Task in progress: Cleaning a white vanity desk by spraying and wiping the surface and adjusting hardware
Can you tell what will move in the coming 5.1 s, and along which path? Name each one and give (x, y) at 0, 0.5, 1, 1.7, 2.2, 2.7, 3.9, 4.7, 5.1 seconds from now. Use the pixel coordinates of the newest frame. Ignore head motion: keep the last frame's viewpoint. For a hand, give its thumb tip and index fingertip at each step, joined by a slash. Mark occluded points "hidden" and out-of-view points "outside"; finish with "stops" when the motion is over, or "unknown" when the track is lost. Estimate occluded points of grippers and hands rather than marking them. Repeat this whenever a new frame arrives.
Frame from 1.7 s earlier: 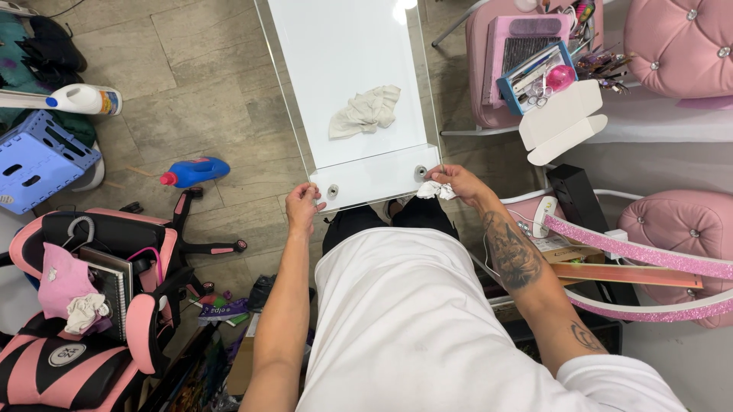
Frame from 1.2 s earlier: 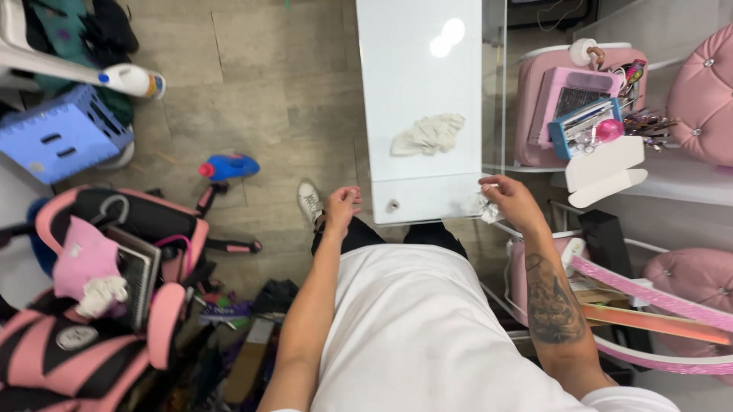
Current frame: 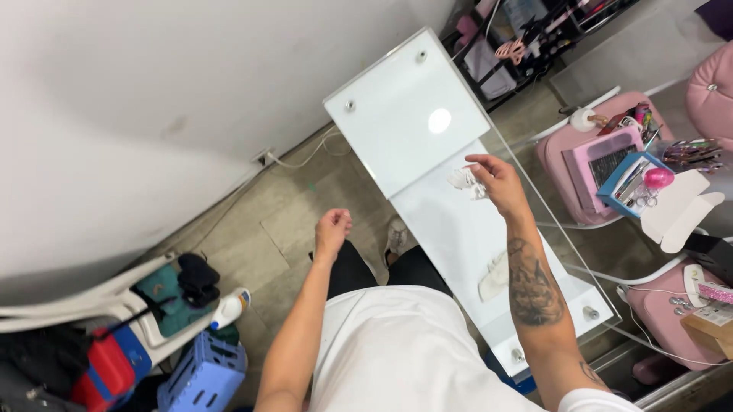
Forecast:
crumpled white paper towel: (467, 183) (450, 171) hidden hidden hidden hidden (566, 308) stops
silver screw cap: hidden hidden hidden hidden hidden hidden (666, 302) (696, 329) (583, 372)
silver screw cap: hidden hidden hidden hidden hidden hidden (674, 294) (665, 354) (542, 387)
left hand: (347, 212)/(349, 212) (347, 75)/(344, 66) (462, 309)/(479, 294) (575, 382)/(548, 367) (644, 395)/(618, 386) (578, 367)/(556, 347) (673, 299)/(673, 292) (672, 357)/(668, 354) (548, 387)/(552, 387)
right hand: (473, 167)/(469, 156) (461, 156)/(462, 149) (455, 294)/(453, 271) outside outside/(594, 395) (591, 302)/(594, 293) (654, 298)/(666, 299) (691, 335)/(694, 325) (585, 381)/(585, 362)

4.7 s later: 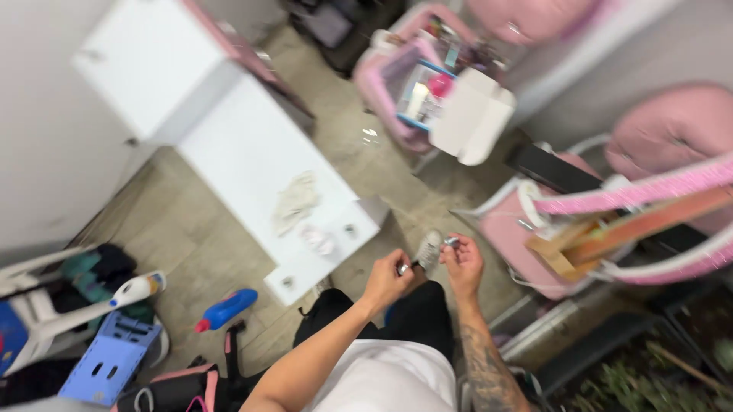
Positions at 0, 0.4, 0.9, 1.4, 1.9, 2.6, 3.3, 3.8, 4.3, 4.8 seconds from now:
silver screw cap: (451, 241) (260, 287) (87, 315) (45, 170) (99, 64) (73, 43) (88, 49) (93, 48) (90, 45) (75, 35)
silver screw cap: (403, 268) (237, 307) (56, 333) outside hidden hidden hidden hidden hidden hidden
left hand: (410, 271)/(406, 268) (241, 306)/(246, 305) (59, 325)/(65, 325) outside/(3, 176) (72, 55)/(81, 48) (106, 46)/(112, 54) (98, 48)/(97, 52) (105, 49)/(104, 54) (105, 44)/(107, 55) (103, 42)/(103, 53)
right hand: (445, 248)/(450, 238) (265, 294)/(267, 274) (93, 321)/(93, 303) (48, 172)/(56, 164) (100, 69)/(110, 62) (78, 53)/(79, 42) (91, 59)/(94, 52) (93, 56)/(98, 56) (92, 56)/(98, 52) (77, 48)/(82, 47)

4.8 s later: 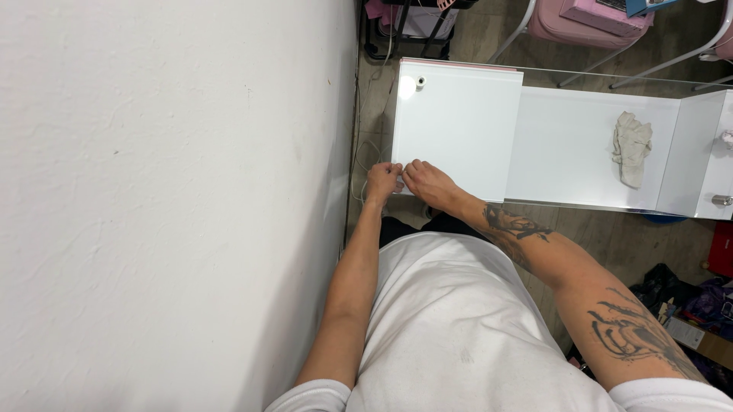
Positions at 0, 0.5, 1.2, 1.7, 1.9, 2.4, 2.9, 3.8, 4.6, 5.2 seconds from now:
silver screw cap: hidden hidden hidden (402, 133) (414, 116) (430, 87) (422, 80) (417, 86) (424, 73) (424, 77)
left hand: (399, 165)/(403, 174) (400, 165)/(404, 172) (397, 165)/(399, 175) (396, 124)/(394, 119) (409, 116)/(403, 108) (422, 86)/(424, 85) (412, 88)/(408, 88) (402, 111)/(405, 113) stops
right hand: (412, 180)/(412, 176) (409, 180)/(415, 172) (406, 177)/(415, 178) (401, 141)/(410, 121) (412, 126)/(421, 105) (431, 86)/(429, 86) (426, 80)/(429, 80) (417, 90)/(432, 82) (417, 84)/(433, 80) (422, 79)/(433, 81)

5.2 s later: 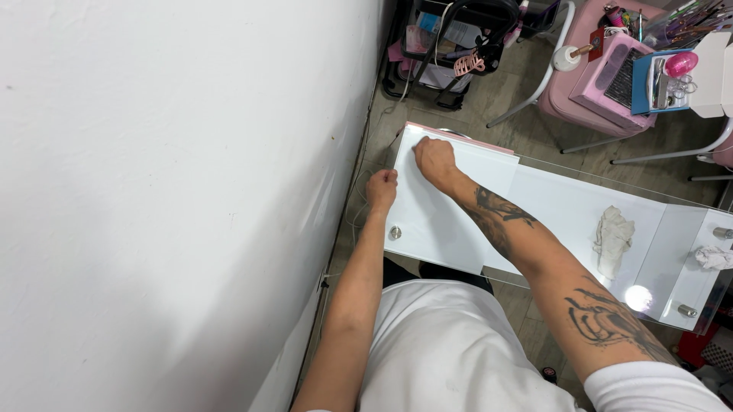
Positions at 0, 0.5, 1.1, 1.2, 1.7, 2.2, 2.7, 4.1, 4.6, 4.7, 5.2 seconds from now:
silver screw cap: (394, 232) (394, 232) (388, 234) (389, 235) (388, 229) (385, 230) (387, 231) (390, 220) (372, 220) (373, 220) (385, 227)
left hand: (392, 172)/(394, 175) (369, 192)/(372, 196) (400, 237)/(393, 240) (400, 239)/(394, 240) (402, 240)/(395, 233) (391, 237)/(389, 239) (397, 240)/(393, 238) (389, 224)/(383, 224) (375, 221)/(367, 220) (377, 222)/(368, 220) (375, 223)/(376, 225)
right hand: (417, 148)/(427, 151) (415, 148)/(426, 150) (406, 149)/(423, 151) (406, 150)/(422, 150) (409, 148)/(418, 151) (408, 152)/(416, 156) (407, 152)/(413, 156) (506, 349)/(499, 348) (540, 401)/(533, 399) outside/(550, 411) outside

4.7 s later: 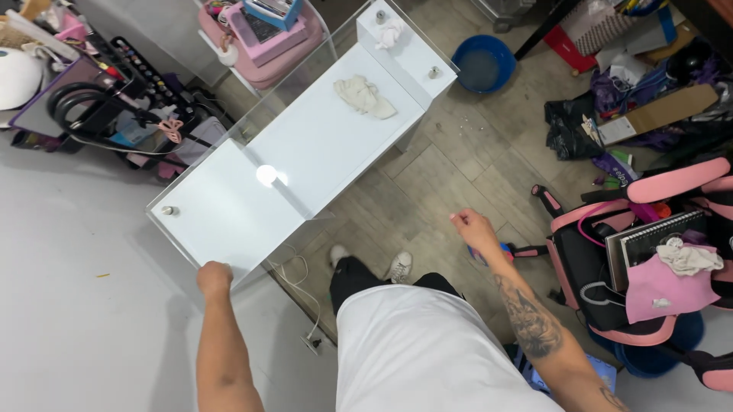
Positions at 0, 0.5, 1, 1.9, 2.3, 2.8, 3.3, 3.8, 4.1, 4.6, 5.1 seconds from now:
crumpled white paper towel: (388, 33) (388, 33) (388, 33) (388, 33) (388, 33) (355, 54) (361, 50) stops
left hand: (222, 267)/(219, 272) (212, 270)/(217, 270) (217, 271)/(218, 283) (336, 137)/(334, 140) (423, 32)/(415, 37) (376, 60)/(364, 57) (400, 12)/(386, 25) outside/(405, 3) (392, 6)/(409, 9) (398, 15)/(399, 7) (400, 14)/(395, 10)
right hand: (452, 217)/(456, 222) (501, 162)/(503, 175) (490, 92)/(499, 100) (458, 44)/(461, 48) (470, 7)/(471, 13) outside outside outside outside outside (382, 4)/(360, 6)

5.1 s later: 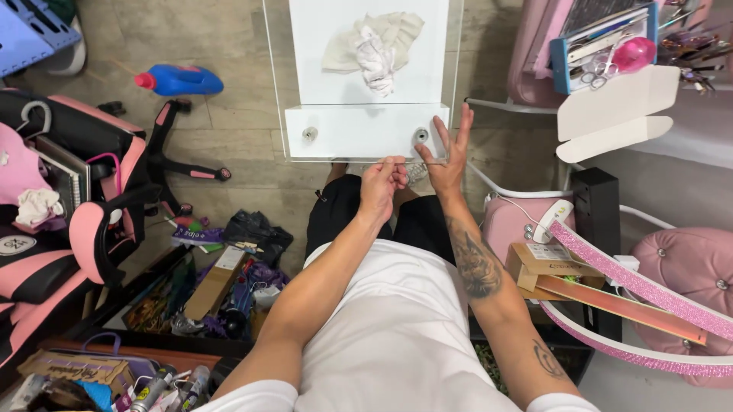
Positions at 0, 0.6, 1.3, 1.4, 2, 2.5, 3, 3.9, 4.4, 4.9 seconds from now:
silver screw cap: (420, 148) (420, 141) (421, 139) (420, 138) (419, 129) stops
silver screw cap: hidden hidden hidden hidden (533, 219) (531, 229) (484, 212) (308, 149) (293, 142) (265, 126)
left hand: (391, 158)/(403, 159) (392, 157)/(404, 157) (390, 156)/(402, 157) (390, 156)/(402, 157) (387, 157)/(396, 160) (396, 164)/(404, 166) (388, 194)/(391, 195) (300, 139)/(296, 124) (305, 139)/(302, 119) (300, 128)/(305, 133)
right hand: (413, 145)/(435, 118) (411, 140)/(426, 120) (418, 141)/(428, 118) (416, 141)/(427, 118) (427, 159)/(453, 135) (521, 233)/(532, 231) (511, 223)/(515, 227) (335, 148)/(336, 145) (322, 144)/(328, 136) (308, 139)/(305, 126)

